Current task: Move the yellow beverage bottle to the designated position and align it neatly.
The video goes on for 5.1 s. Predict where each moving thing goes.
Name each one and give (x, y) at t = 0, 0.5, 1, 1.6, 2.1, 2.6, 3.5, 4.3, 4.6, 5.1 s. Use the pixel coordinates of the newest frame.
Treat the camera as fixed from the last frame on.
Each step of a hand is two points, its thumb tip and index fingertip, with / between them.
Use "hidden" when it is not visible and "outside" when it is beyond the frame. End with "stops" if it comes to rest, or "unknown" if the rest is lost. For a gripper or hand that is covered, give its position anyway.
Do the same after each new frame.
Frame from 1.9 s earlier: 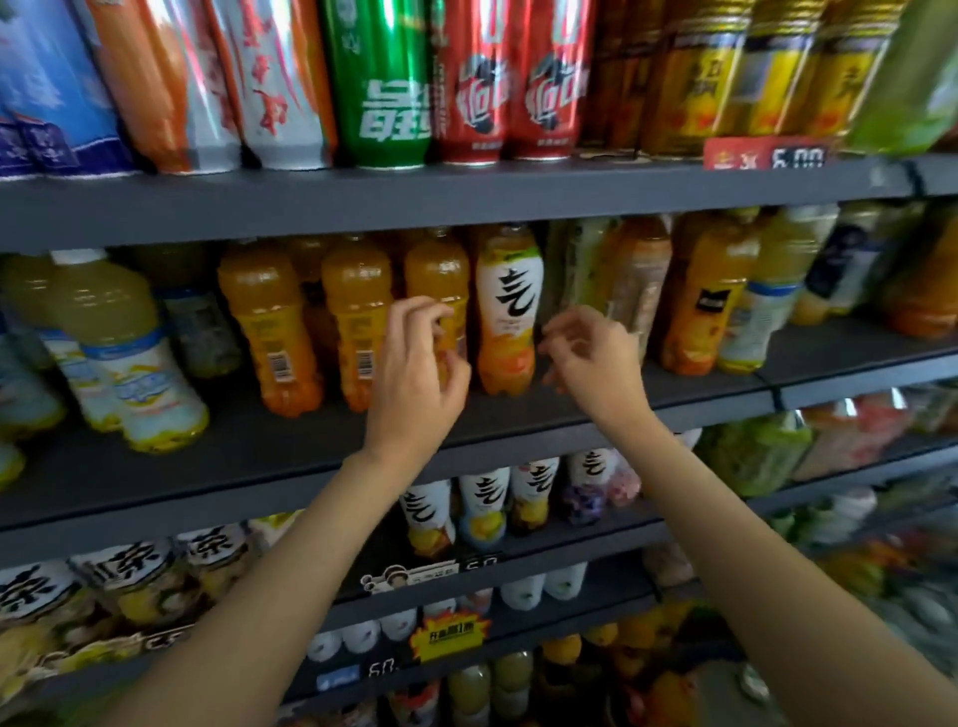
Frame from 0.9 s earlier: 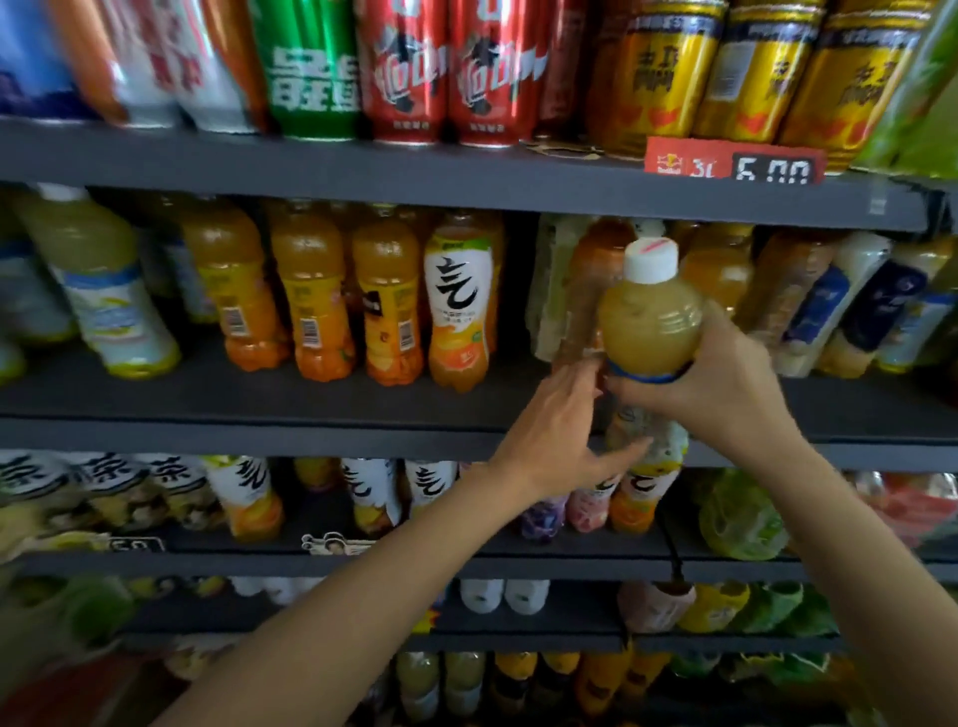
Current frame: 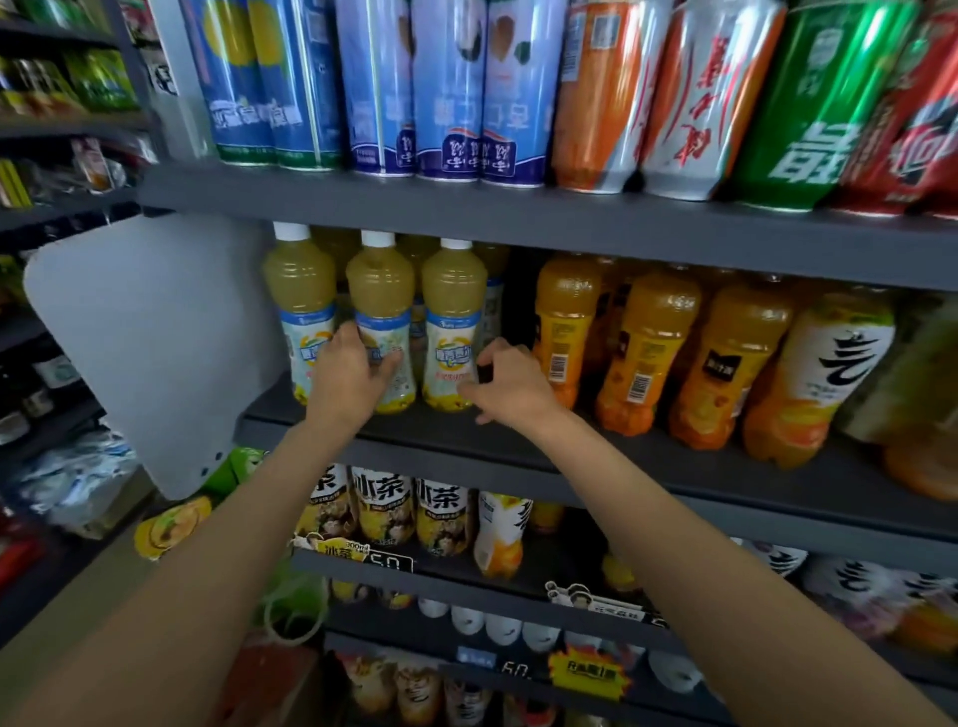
orange juice bottle with yellow cap: outside outside outside outside (682, 378) (570, 338) (585, 343) stops
orange drink bottle with white label and black cap: (820, 378) (820, 378) (820, 378) (820, 378) (820, 378) (820, 378) (830, 395) (584, 538) (593, 534) (592, 557)
left hand: (396, 349)/(363, 338) (401, 362)/(378, 323) (838, 439)/(846, 391) outside (748, 462)/(673, 423) (604, 394)/(547, 354) (671, 442)/(655, 404) (602, 576)/(577, 502) (607, 560)/(572, 496) (596, 555)/(564, 521)
right hand: (455, 382)/(470, 359) (465, 394)/(472, 376) outside outside (727, 442)/(733, 387) (763, 395)/(757, 397) (783, 433)/(813, 391) (628, 585)/(621, 567) (645, 576)/(642, 557) (637, 566)/(631, 554)

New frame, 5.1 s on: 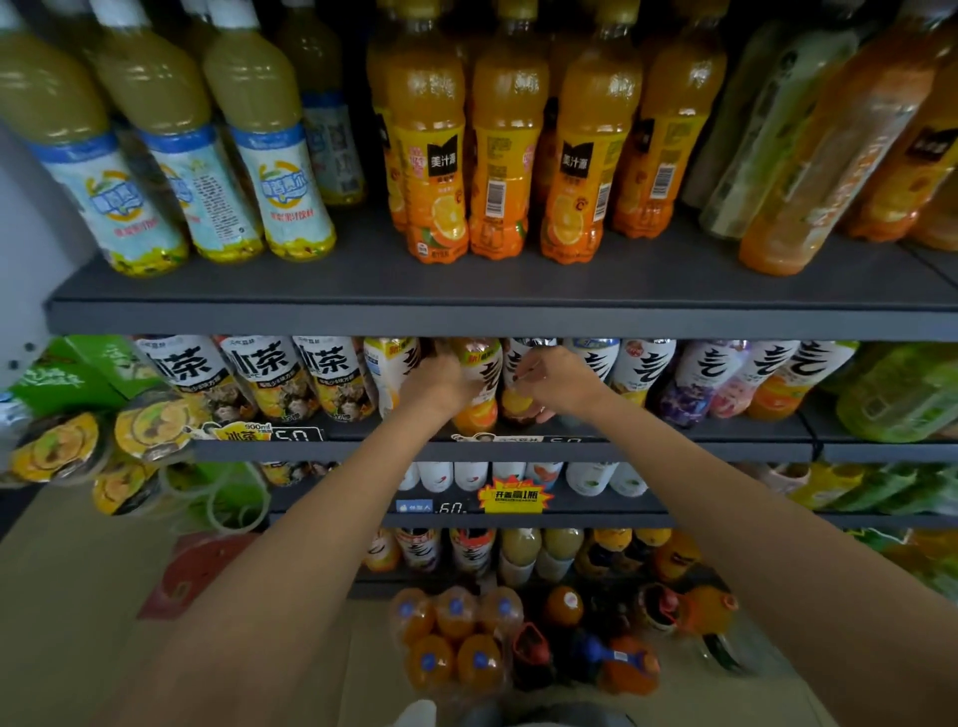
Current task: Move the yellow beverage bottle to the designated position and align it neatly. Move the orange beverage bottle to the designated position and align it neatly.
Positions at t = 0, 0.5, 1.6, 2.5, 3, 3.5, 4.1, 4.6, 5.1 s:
amber tea bottle with white cap: (838, 157) (833, 154) outside outside outside stops
orange juice bottle with yellow cap: (916, 168) (916, 168) (916, 168) (913, 148) (932, 176) (651, 165) (643, 146) (635, 160) (635, 160)
left hand: (483, 384)/(453, 361) (682, 250)/(671, 208) outside outside/(893, 142) outside/(910, 184) (697, 186)/(636, 172) (680, 192)/(613, 155) (891, 202)/(904, 149) outside
right hand: (518, 385)/(516, 378) (785, 178)/(789, 177) outside outside outside (803, 206)/(803, 177) (804, 181)/(836, 178) (937, 185)/outside outside

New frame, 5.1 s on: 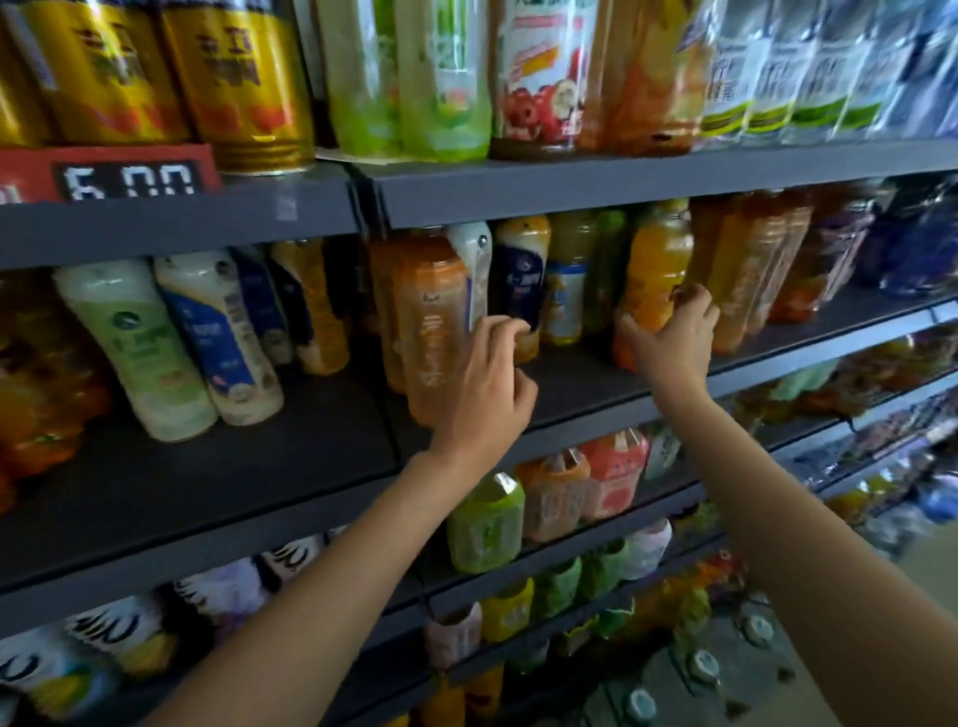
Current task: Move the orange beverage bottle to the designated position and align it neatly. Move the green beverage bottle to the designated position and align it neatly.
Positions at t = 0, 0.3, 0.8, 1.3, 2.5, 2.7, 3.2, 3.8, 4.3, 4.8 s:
orange juice bottle with yellow cap: (654, 282) (671, 279) (462, 324) outside outside stops
pale green milk tea bottle: hidden (670, 254) (670, 254) (670, 254) (670, 254) (670, 254) (670, 254) (654, 284) (637, 300) (564, 321)
left hand: (515, 369)/(524, 329) (576, 364)/(571, 321) (493, 412)/(411, 382) outside outside (270, 362)/(249, 319) (629, 314)/(618, 288) (640, 350)/(612, 319) (635, 352)/(591, 322) (549, 355)/(496, 329)
right hand: (625, 310)/(690, 285) (629, 307)/(661, 291) (437, 427)/(433, 341) outside (157, 386)/(133, 388) (350, 350)/(335, 347) (673, 305)/(691, 278) (636, 316)/(643, 292) (621, 337)/(615, 304) (547, 373)/(542, 328)

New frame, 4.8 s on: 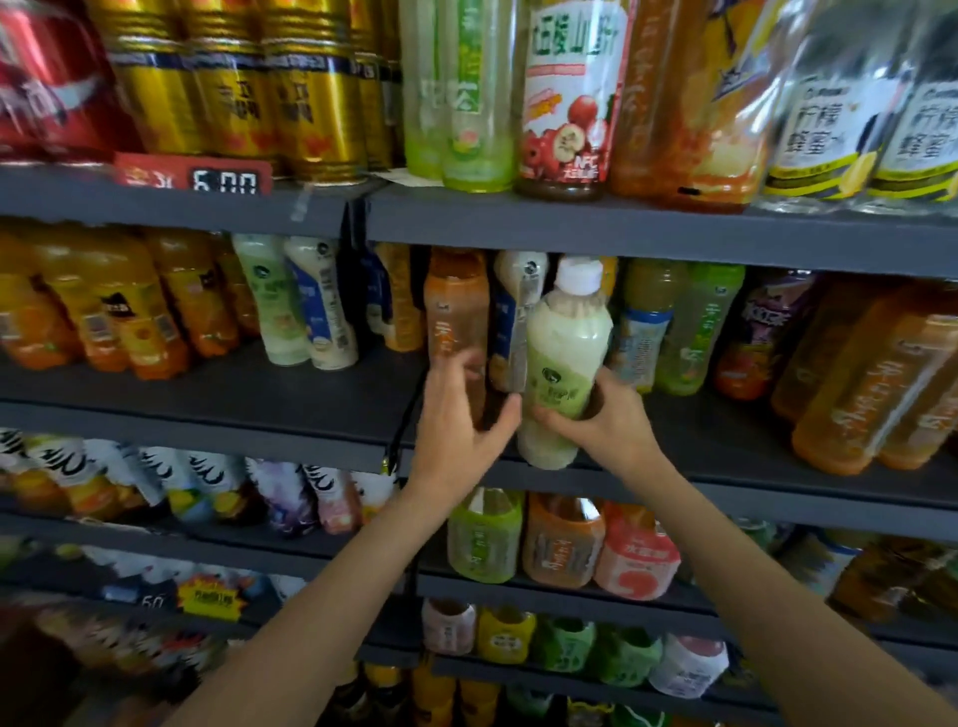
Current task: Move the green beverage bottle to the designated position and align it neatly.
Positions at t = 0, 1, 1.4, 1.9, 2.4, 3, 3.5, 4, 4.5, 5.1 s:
pale green milk tea bottle: (563, 363) (472, 371) (560, 349) (552, 338) (549, 331) stops
yellow drink bottle with blue label: (641, 330) (641, 330) (641, 330) (641, 324) (605, 380) (42, 320) outside outside hidden hidden
left hand: (520, 389)/(483, 349) (481, 413)/(452, 363) (573, 348)/(533, 340) (564, 341)/(527, 334) (591, 411)/(562, 359) (27, 384)/(41, 330) outside outside (97, 351)/(110, 326) (539, 386)/(528, 330)
right hand: (534, 409)/(554, 365) (452, 423)/(479, 368) (557, 407)/(577, 380) (614, 328)/(660, 322) (591, 430)/(613, 376) (14, 376)/(41, 326) outside outside (162, 345)/(178, 329) (653, 368)/(710, 337)

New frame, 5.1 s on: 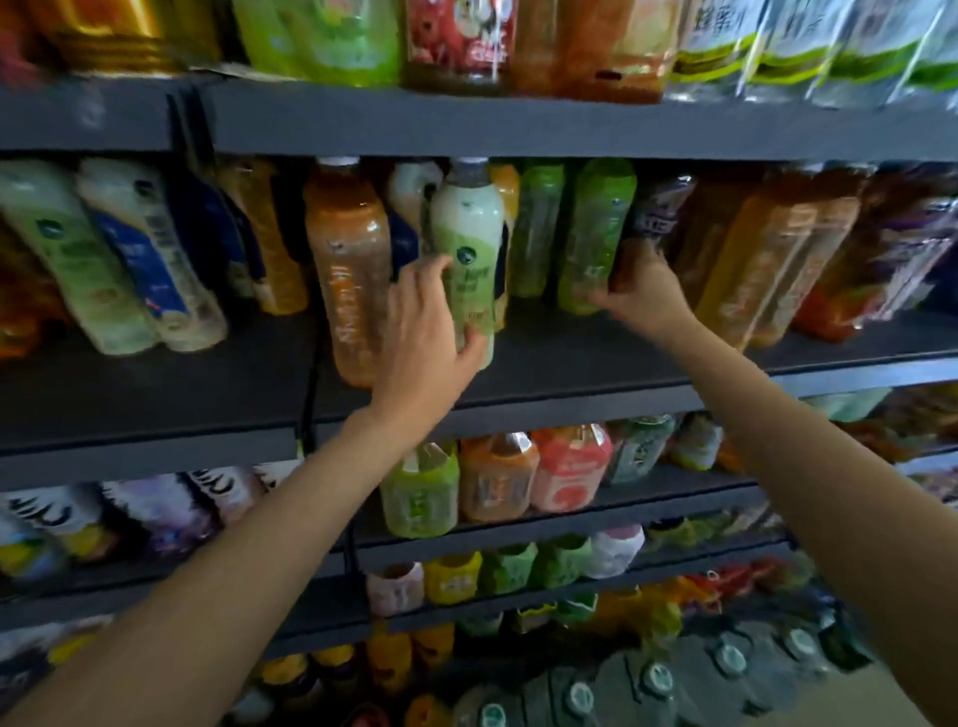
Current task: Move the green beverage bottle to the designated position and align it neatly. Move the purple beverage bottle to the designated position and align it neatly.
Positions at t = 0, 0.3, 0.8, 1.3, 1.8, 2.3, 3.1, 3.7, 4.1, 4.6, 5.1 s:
bright green tea bottle: (596, 237) (596, 240) (553, 247) stops
iced tea bottle with purple cap: (659, 222) (659, 222) (659, 222) (659, 222) (659, 222) (639, 225) (643, 285) outside outside outside outside
iced tea bottle with purple cap: hidden hidden (868, 262) (868, 262) (868, 262) (868, 262) (868, 262) (868, 262) (868, 262) (874, 253) (833, 260)
left hand: (471, 325)/(448, 264) (488, 318)/(449, 252) (489, 308)/(432, 278) (606, 313)/(601, 267) (550, 319)/(549, 277) (540, 325)/(542, 286) (630, 380)/(593, 324) (749, 336)/(750, 300) (895, 319)/(863, 278) (898, 283)/(832, 246) (852, 302)/(794, 272)
right hand: (574, 290)/(619, 251) (569, 252)/(624, 226) (544, 292)/(574, 272) (745, 265)/(826, 249) (648, 248)/(701, 210) (620, 225)/(685, 187) (605, 344)/(619, 285) (834, 310)/(848, 272) outside outside (894, 279)/(912, 260)

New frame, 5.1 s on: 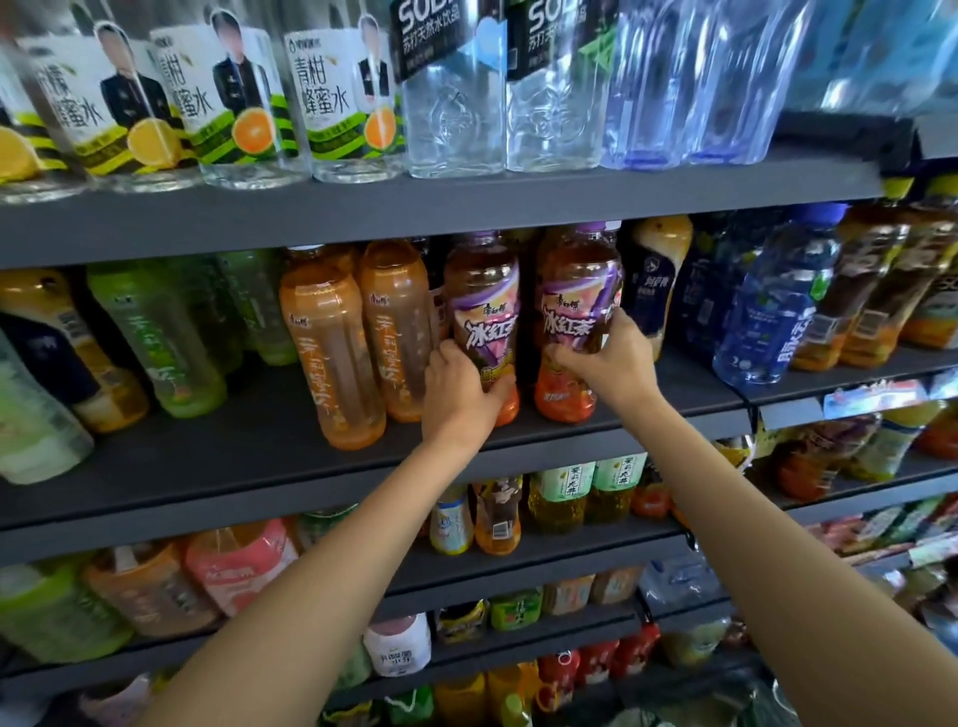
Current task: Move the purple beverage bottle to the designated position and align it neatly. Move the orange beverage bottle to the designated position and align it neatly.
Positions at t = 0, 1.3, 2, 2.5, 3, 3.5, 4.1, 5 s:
iced tea bottle with purple cap: (573, 322) (469, 336) (469, 336) (469, 336) (469, 336) hidden hidden hidden
iced tea bottle with purple cap: (484, 325) (414, 351) (415, 347) (451, 338) (490, 310) (473, 318) (473, 318) hidden
orange 100% juice bottle with white cap: hidden (554, 275) (526, 307) (561, 320) (565, 319) (575, 324) stops
left hand: (507, 372)/(451, 340) (452, 402)/(383, 371) (449, 399)/(377, 369) (477, 387)/(406, 358) (507, 359)/(452, 332) (356, 353)/(356, 299) outside outside
right hand: (547, 344)/(585, 319) (527, 323)/(531, 314) (497, 336)/(534, 325) (530, 341)/(597, 307) (542, 367)/(597, 338) (452, 292)/(441, 269) outside outside

